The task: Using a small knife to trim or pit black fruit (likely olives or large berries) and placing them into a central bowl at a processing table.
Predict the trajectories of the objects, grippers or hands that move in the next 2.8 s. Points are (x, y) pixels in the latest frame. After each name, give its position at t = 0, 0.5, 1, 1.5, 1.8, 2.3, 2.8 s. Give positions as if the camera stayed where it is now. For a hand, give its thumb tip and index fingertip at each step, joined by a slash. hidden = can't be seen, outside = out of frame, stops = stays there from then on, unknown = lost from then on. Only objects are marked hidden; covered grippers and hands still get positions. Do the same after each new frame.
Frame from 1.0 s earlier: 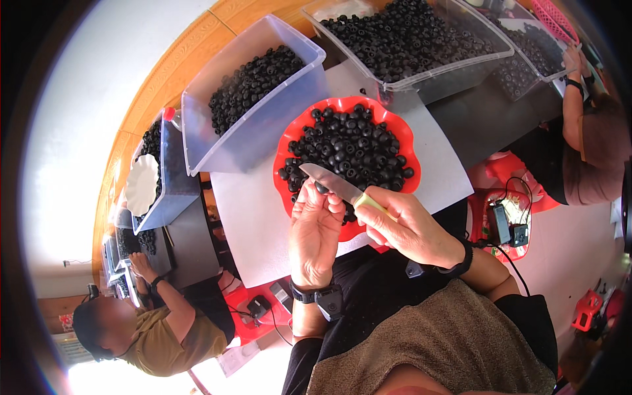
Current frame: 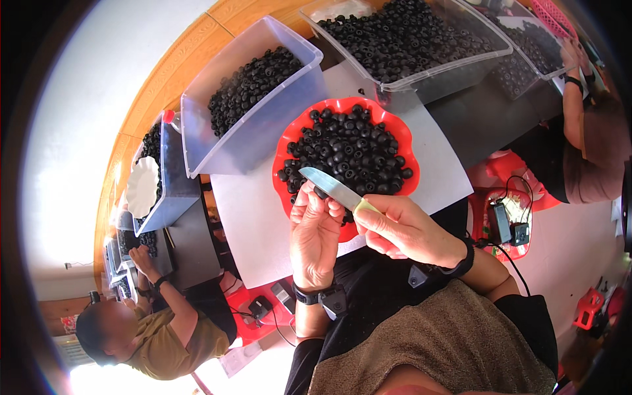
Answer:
small knife with yellow-green handle: (349, 198) (327, 238) (348, 213) (346, 214) (345, 213) (349, 206) (358, 197)
single black fruit: (321, 192) (355, 200) (330, 198) (329, 201) (327, 202) stops
left hand: (308, 196)/(313, 181) (337, 203)/(342, 193) (320, 206)/(322, 193) (322, 214)/(320, 200) (321, 214)/(316, 201) (317, 209)/(315, 198) (312, 202)/(316, 198)
right hand: (362, 212)/(364, 235) (343, 243)/(350, 263) (360, 227)/(375, 208) (358, 229)/(374, 204) (359, 227)/(374, 202) (365, 221)/(378, 195) (372, 207)/(384, 208)

